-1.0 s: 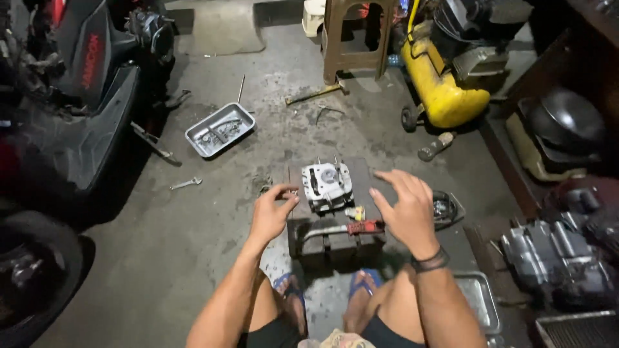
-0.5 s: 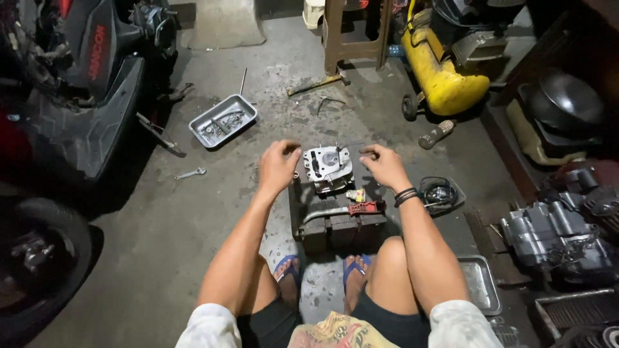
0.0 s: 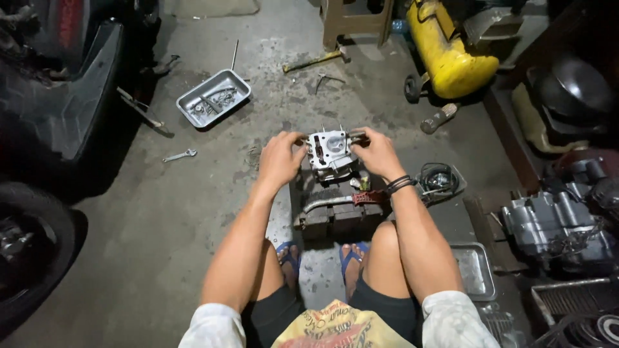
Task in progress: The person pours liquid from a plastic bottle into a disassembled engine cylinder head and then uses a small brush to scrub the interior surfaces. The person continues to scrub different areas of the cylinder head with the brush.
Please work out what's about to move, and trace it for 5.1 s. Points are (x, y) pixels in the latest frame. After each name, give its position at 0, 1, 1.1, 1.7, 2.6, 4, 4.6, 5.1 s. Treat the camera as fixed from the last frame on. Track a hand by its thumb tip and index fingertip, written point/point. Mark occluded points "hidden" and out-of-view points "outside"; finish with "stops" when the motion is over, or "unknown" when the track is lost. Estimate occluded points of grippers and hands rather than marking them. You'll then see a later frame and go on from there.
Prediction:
thin metal T-handle tool: (358, 137) (344, 131) (346, 130) (346, 131) (344, 132) (347, 133) stops
left hand: (305, 149)/(304, 139) (309, 152)/(309, 144) (310, 153)/(310, 144) (309, 167)/(308, 155) (308, 164)/(308, 150) (311, 167)/(309, 154) stops
right hand: (353, 149)/(353, 134) (347, 144)/(349, 143) (350, 143)/(351, 143) (359, 142)/(356, 128) (355, 139)/(350, 127) (342, 144)/(350, 140) (339, 146)/(348, 143) (344, 140)/(352, 136)

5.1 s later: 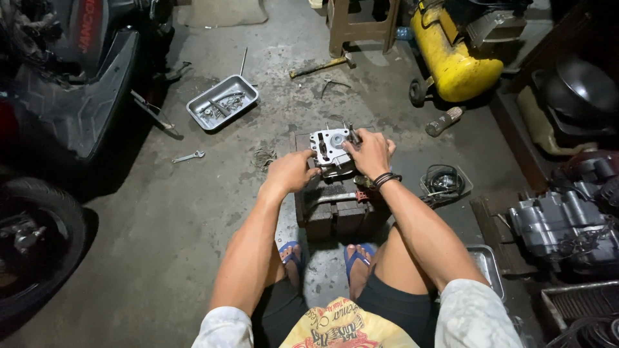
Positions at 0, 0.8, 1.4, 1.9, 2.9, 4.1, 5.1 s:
thin metal T-handle tool: (352, 136) (350, 138) (352, 139) (382, 118) (368, 122) (348, 128) (344, 123)
left hand: (314, 171)/(311, 158) (315, 174)/(312, 159) (314, 173)/(311, 160) (317, 158)/(315, 147) (303, 140)/(303, 133) (285, 148)/(282, 140) (291, 153)/(291, 148)
right hand: (347, 145)/(354, 140) (367, 151)/(360, 136) (352, 153)/(352, 145) (391, 115)/(381, 114) (362, 125)/(359, 128) (343, 144)/(347, 121) (345, 135)/(345, 127)

